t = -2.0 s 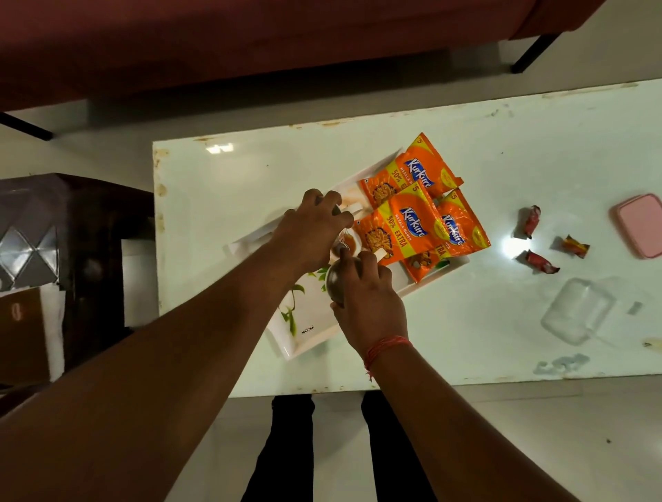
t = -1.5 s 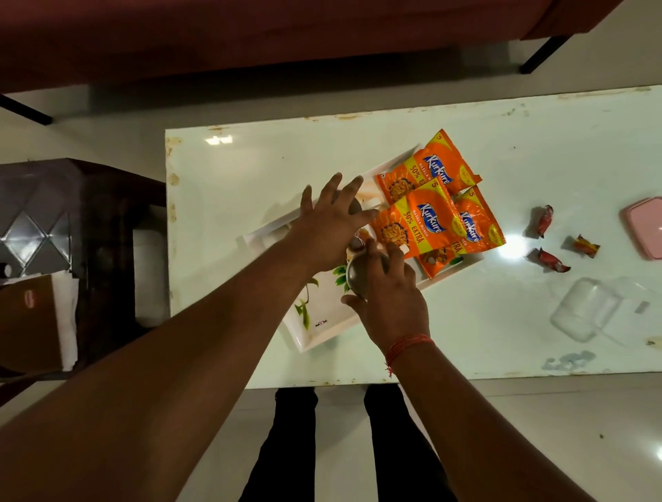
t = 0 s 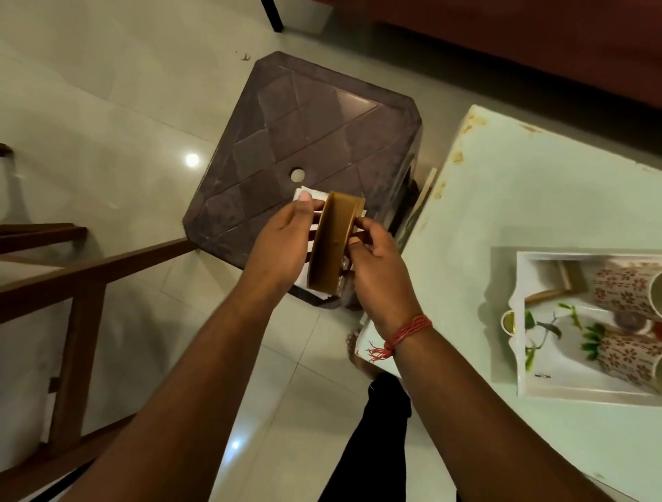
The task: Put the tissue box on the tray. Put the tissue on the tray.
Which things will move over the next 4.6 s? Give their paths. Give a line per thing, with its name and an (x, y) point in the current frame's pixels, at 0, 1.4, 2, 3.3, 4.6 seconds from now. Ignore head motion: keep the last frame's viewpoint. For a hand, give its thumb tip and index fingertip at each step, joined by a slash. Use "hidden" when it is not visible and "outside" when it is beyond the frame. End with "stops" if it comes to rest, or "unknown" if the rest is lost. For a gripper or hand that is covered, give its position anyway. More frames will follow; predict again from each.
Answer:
brown wooden tissue holder: (334, 243) (565, 311) (564, 320) stops
stack of white tissues: (307, 233) (307, 233) (307, 233) (483, 372) (548, 337)
left hand: (305, 193)/(325, 199) (561, 306)/(566, 300) (307, 236)/(291, 221) (476, 362)/(480, 349) (594, 337)/(575, 325)
right hand: (356, 230)/(354, 212) (604, 340)/(626, 311) (369, 262)/(381, 245) (523, 394)/(518, 355) (644, 399)/(624, 382)

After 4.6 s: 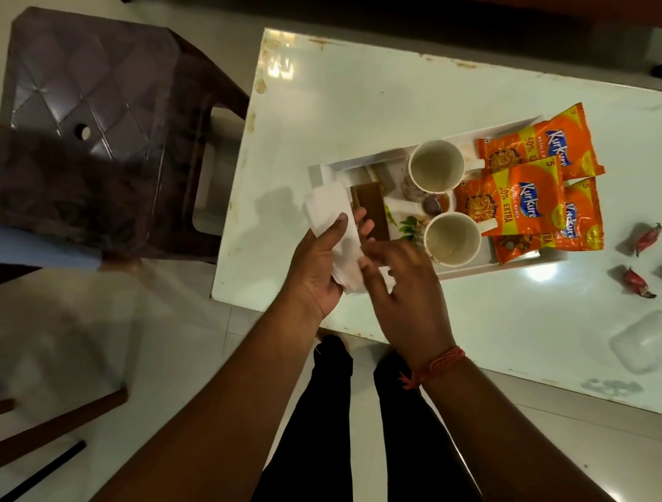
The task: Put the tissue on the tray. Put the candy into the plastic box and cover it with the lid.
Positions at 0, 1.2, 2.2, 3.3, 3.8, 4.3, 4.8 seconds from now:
stack of white tissues: (336, 233) (370, 232) (416, 182) stops
white serving tray: (440, 205) (440, 205) (434, 210) (445, 204) (475, 202) stops
left hand: (346, 218)/(353, 215) (362, 187)/(371, 173) (347, 205)/(314, 191) (327, 175)/(330, 196) (364, 128)/(365, 158) (368, 134)/(362, 161) (616, 214)/(609, 164)
right hand: (362, 256)/(361, 248) (380, 252)/(374, 252) (489, 214)/(513, 202) (646, 127)/(579, 159) outside/(619, 192) outside/(618, 191) outside

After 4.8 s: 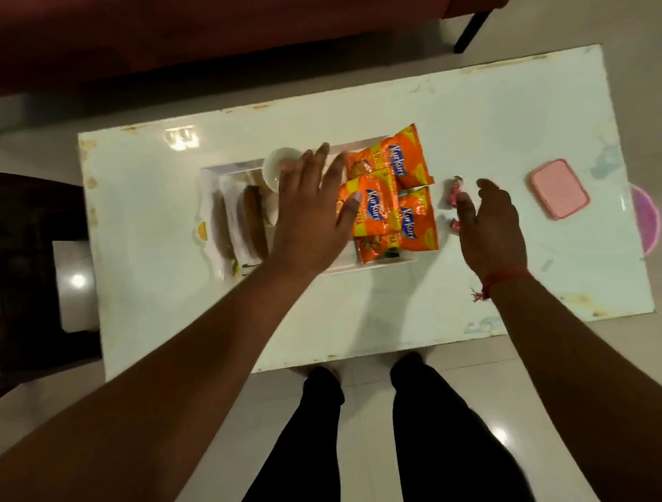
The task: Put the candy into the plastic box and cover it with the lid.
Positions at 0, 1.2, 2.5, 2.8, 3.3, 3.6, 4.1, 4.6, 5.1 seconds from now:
red wrapped candy: (455, 226) (510, 239) hidden hidden (536, 273) (536, 273) (536, 273) hidden hidden
red wrapped candy: (454, 191) (454, 191) (455, 208) (466, 214) (558, 264) (558, 264) (558, 264) hidden hidden
yellow wrapped candy: hidden (551, 218) hidden hidden hidden (544, 258) hidden hidden hidden
pink plastic lid: (560, 188) (560, 188) (560, 188) (560, 188) (560, 188) (554, 184) (576, 219) (536, 272) (530, 270)
left hand: (355, 195)/(340, 157) (516, 243)/(502, 239) (487, 268)/(479, 254) (484, 271)/(478, 259) (498, 258)/(491, 243) (506, 247)/(498, 230) (534, 224)/(526, 215) (520, 254)/(520, 248) (516, 257)/(520, 230)
right hand: (462, 197)/(479, 185) (545, 227)/(553, 220) (463, 215)/(450, 205) (470, 239)/(458, 206) (554, 250)/(555, 227) (543, 211)/(569, 180) (594, 225)/(575, 218) (555, 281)/(563, 270) (551, 278)/(572, 251)

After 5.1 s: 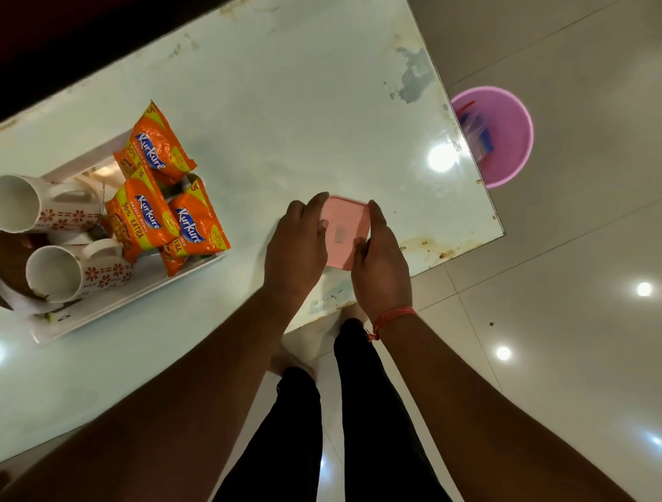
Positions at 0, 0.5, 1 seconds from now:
clear plastic box: (343, 238) (340, 236) (243, 166)
pink plastic lid: (343, 233) (341, 232) (252, 159)
left hand: (322, 223)/(320, 191) (325, 232)/(321, 184) (255, 188)/(240, 162)
right hand: (359, 238)/(376, 200) (356, 239)/(376, 201) (290, 180)/(276, 140)

